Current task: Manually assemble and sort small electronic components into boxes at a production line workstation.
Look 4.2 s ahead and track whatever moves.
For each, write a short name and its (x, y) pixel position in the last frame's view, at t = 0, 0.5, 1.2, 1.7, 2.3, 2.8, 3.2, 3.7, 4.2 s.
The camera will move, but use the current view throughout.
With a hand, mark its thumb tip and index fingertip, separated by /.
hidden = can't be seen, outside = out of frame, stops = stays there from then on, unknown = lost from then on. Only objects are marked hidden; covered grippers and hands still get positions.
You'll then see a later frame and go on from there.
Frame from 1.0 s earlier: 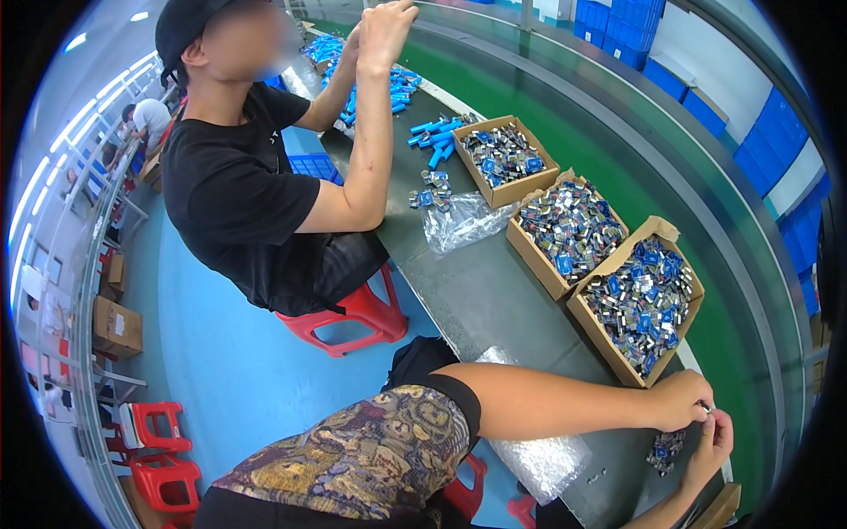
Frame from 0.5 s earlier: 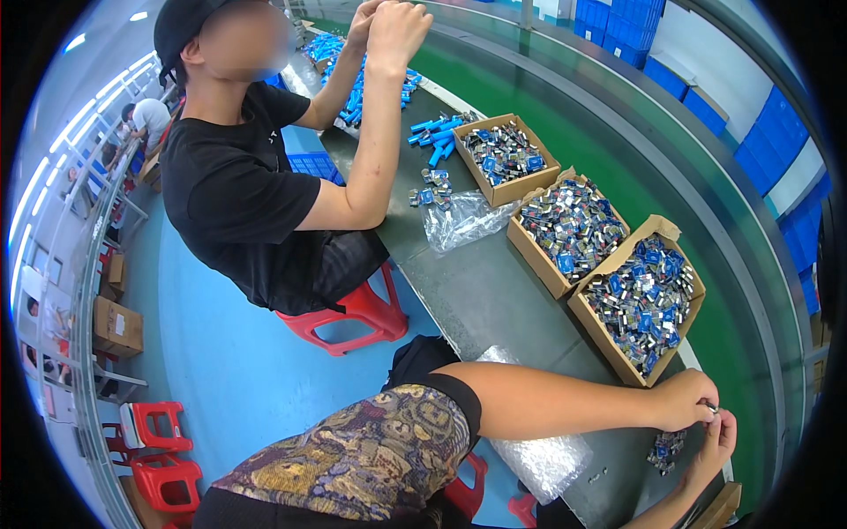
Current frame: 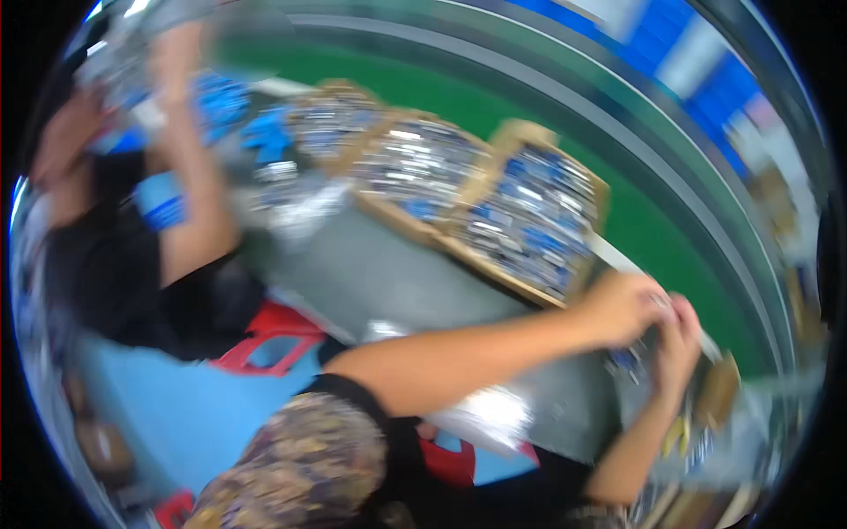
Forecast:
small blue circuit board with metal connector: (662, 303) (654, 296) (653, 287) (645, 289) (629, 295) (641, 285) (652, 284) (654, 290) (470, 435)
left hand: (667, 309)/(665, 302) (654, 304)/(658, 295) (652, 283)/(652, 283) (647, 295)/(644, 289) (629, 288)/(626, 294) (638, 282)/(638, 282) (648, 283)/(648, 282) (648, 274)/(645, 281) (672, 200)/(690, 241)
right hand: (671, 310)/(668, 305) (668, 306)/(663, 301) (644, 306)/(663, 286) (633, 308)/(654, 293) (618, 303)/(633, 298) (632, 298)/(654, 283) (639, 302)/(662, 285) (646, 305)/(668, 290) (476, 452)/(484, 423)

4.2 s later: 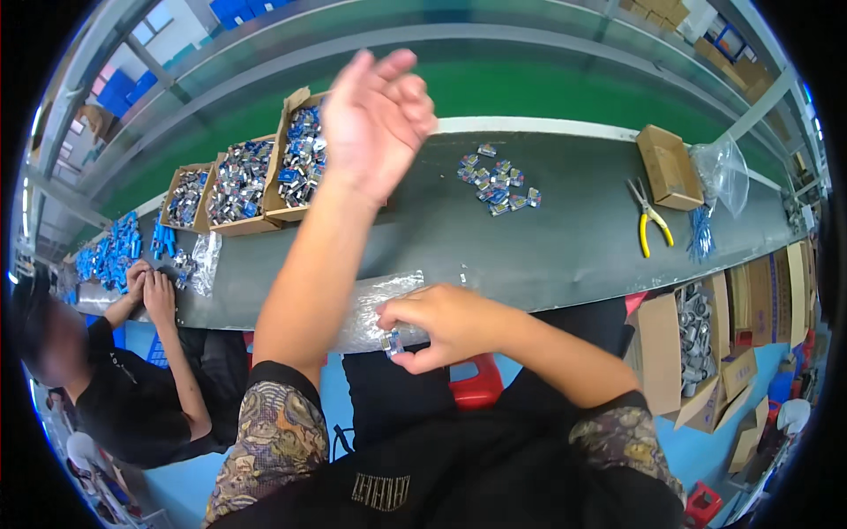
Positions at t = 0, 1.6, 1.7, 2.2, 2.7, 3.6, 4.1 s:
small blue circuit board with metal connector: (393, 341) (485, 379) (469, 381) (450, 388) (462, 363) (471, 341) (473, 347)
left hand: (368, 52)/(416, 60) (477, 387)/(483, 399) (466, 390)/(474, 394) (447, 398)/(454, 404) (421, 385)/(395, 352) (467, 357)/(467, 369) (470, 360)/(469, 375)
right hand: (409, 354)/(398, 325) (511, 389)/(513, 384) (488, 393)/(487, 392) (463, 398)/(460, 403) (470, 376)/(468, 389) (480, 349)/(479, 366) (484, 356)/(487, 370)

